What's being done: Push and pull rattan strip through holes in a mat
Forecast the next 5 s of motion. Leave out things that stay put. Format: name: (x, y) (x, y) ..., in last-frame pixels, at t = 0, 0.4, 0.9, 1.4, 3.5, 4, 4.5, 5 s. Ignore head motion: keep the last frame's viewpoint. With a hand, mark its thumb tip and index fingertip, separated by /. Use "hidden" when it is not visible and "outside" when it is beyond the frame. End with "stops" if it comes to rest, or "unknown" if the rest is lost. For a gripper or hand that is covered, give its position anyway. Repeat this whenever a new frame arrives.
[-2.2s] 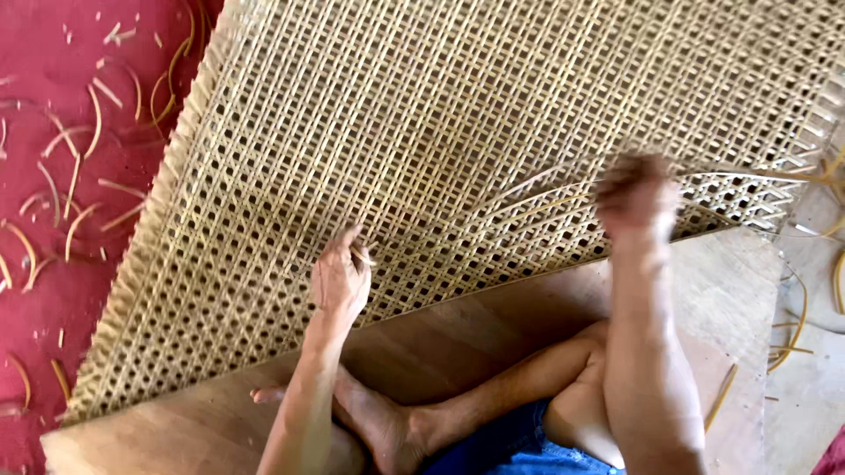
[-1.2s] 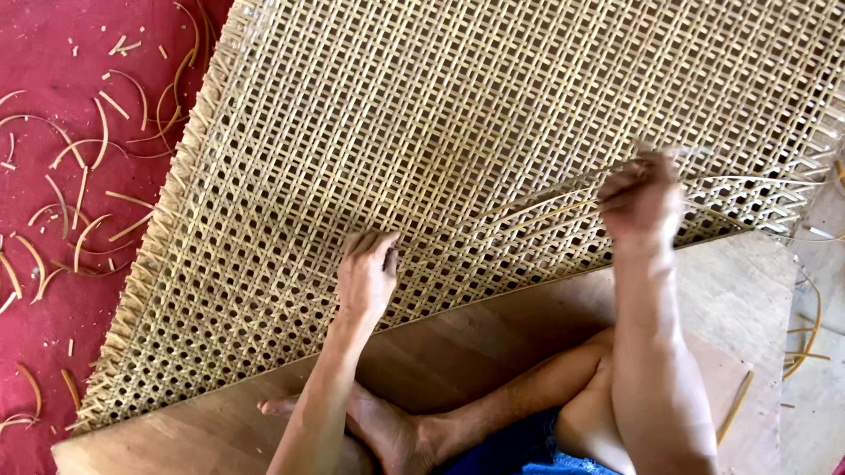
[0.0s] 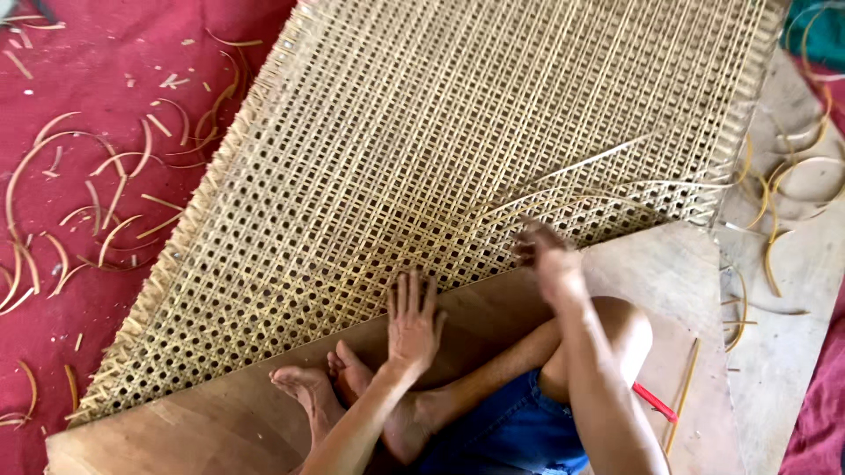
long curling rattan strip: hidden hidden hidden hidden outside (50, 206) outside outside
left hand: (445, 312)/(433, 276) (486, 471)/(471, 466) (226, 443)/(314, 394) (257, 446)/(179, 424) (275, 412)/(257, 423) outside outside (191, 348)/(195, 343)
right hand: (530, 231)/(521, 225) (442, 317)/(443, 321) (358, 371)/(362, 355) (621, 256)/(635, 246) unknown

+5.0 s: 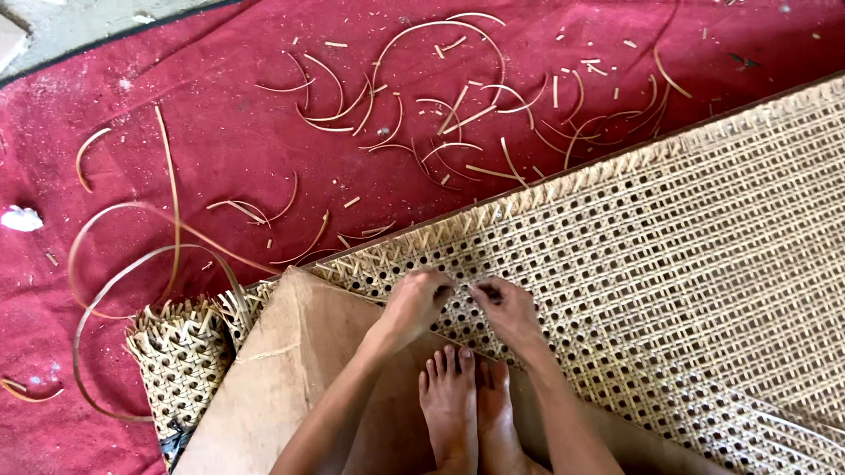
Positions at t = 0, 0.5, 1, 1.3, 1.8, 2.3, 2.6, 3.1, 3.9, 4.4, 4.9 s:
long curling rattan strip: (112, 207) (90, 212) (95, 213) (96, 213) (95, 218) (92, 219) (95, 218) (130, 197) (148, 197) (147, 196) (173, 185)
left hand: (450, 293)/(453, 290) (411, 258)/(412, 251) (419, 258)/(421, 257) (413, 256)/(414, 254) (414, 263)/(408, 261) (415, 251)/(418, 250) (410, 273)/(414, 262) (413, 241)/(422, 236) (424, 276)/(425, 270) (433, 250)/(445, 242) (487, 273)/(490, 268)
right hand: (467, 291)/(470, 294) (430, 254)/(428, 247) (427, 255)/(428, 246) (426, 255)/(427, 246) (431, 279)/(437, 259) (424, 274)/(434, 258) (427, 281)/(434, 257) (438, 249)/(442, 249) (434, 259)/(443, 257) (448, 257)/(454, 255) (548, 271)/(546, 275)

